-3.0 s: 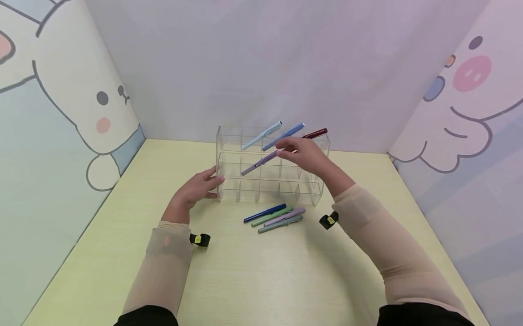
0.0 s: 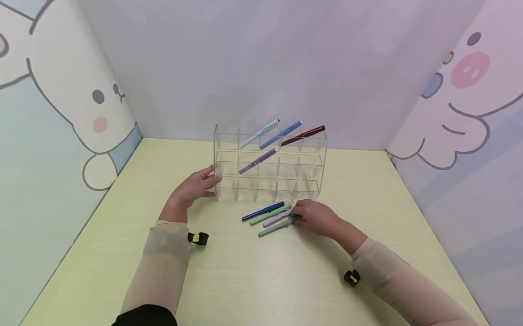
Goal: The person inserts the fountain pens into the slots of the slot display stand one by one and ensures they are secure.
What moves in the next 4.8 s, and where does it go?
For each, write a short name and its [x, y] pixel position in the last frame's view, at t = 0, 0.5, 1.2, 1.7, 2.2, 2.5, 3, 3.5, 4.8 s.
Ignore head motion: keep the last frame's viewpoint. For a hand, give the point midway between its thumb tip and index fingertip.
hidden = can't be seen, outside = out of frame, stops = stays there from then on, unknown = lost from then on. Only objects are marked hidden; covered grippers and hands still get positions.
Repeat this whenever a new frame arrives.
gray-green fountain pen: [279, 226] [278, 223] [283, 215] [296, 185] [302, 161] [300, 156] [294, 159] [285, 160] [278, 162]
right hand: [294, 223] [294, 219] [302, 207] [316, 182] [324, 158] [321, 152] [313, 154] [302, 155] [290, 156]

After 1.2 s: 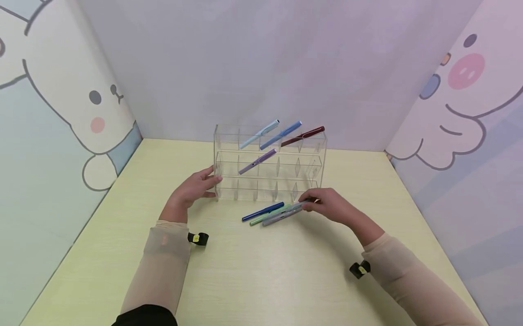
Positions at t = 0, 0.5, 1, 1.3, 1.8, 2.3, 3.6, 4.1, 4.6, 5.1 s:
gray-green fountain pen: [283, 215] [296, 185] [301, 161] [300, 156] [294, 159] [285, 161] [278, 163] stops
right hand: [302, 207] [316, 183] [324, 158] [321, 152] [312, 154] [301, 156] [290, 156] [301, 152] [320, 155] [314, 182]

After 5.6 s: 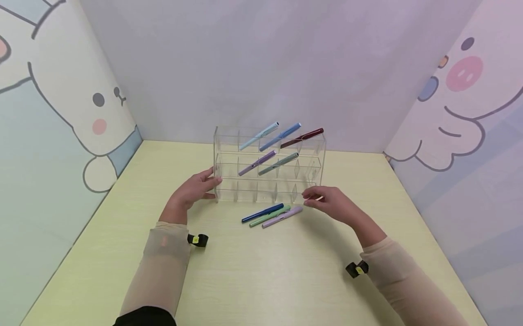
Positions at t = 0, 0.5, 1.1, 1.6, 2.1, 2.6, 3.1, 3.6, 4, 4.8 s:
pale lilac fountain pen: [282, 217] [282, 217] [282, 218] [282, 218] [283, 217] [286, 215] [296, 204] [316, 170] [317, 157] [306, 163]
right hand: [304, 202] [297, 211] [295, 215] [297, 219] [299, 216] [299, 213] [307, 194] [331, 164] [335, 151] [320, 158]

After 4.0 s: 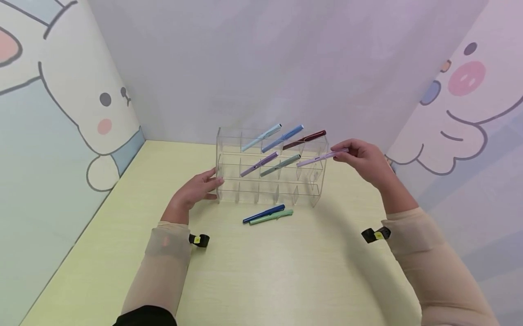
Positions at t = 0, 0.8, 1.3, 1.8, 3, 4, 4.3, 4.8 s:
pale lilac fountain pen: [320, 158] [308, 164] [302, 166] stops
right hand: [337, 154] [322, 160] [316, 162] [312, 164] [335, 167] [301, 200] [294, 205] [287, 212]

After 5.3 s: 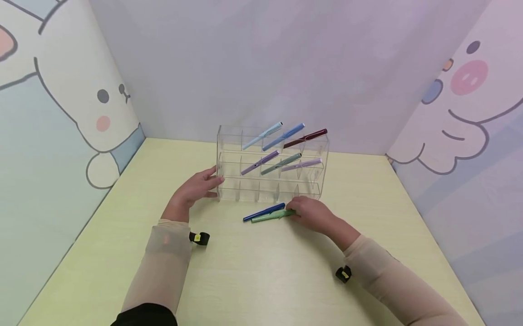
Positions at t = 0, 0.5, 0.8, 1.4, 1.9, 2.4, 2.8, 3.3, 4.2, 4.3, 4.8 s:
light green fountain pen: [274, 216] [273, 216] [273, 214] [283, 193] [281, 181] [272, 185] [265, 187] [260, 188] stops
right hand: [289, 217] [289, 218] [289, 213] [298, 191] [293, 180] [283, 183] [275, 185] [267, 186] [271, 182] [275, 180] [295, 183]

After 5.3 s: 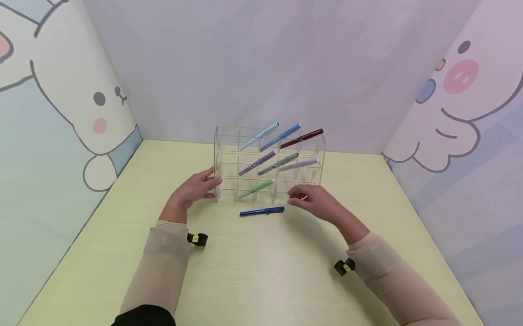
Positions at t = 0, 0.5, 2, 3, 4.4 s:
dark blue fountain pen: [262, 211] [262, 211] [265, 207] [293, 182] [277, 190]
right hand: [288, 201] [278, 212] [282, 209] [312, 176] [290, 185]

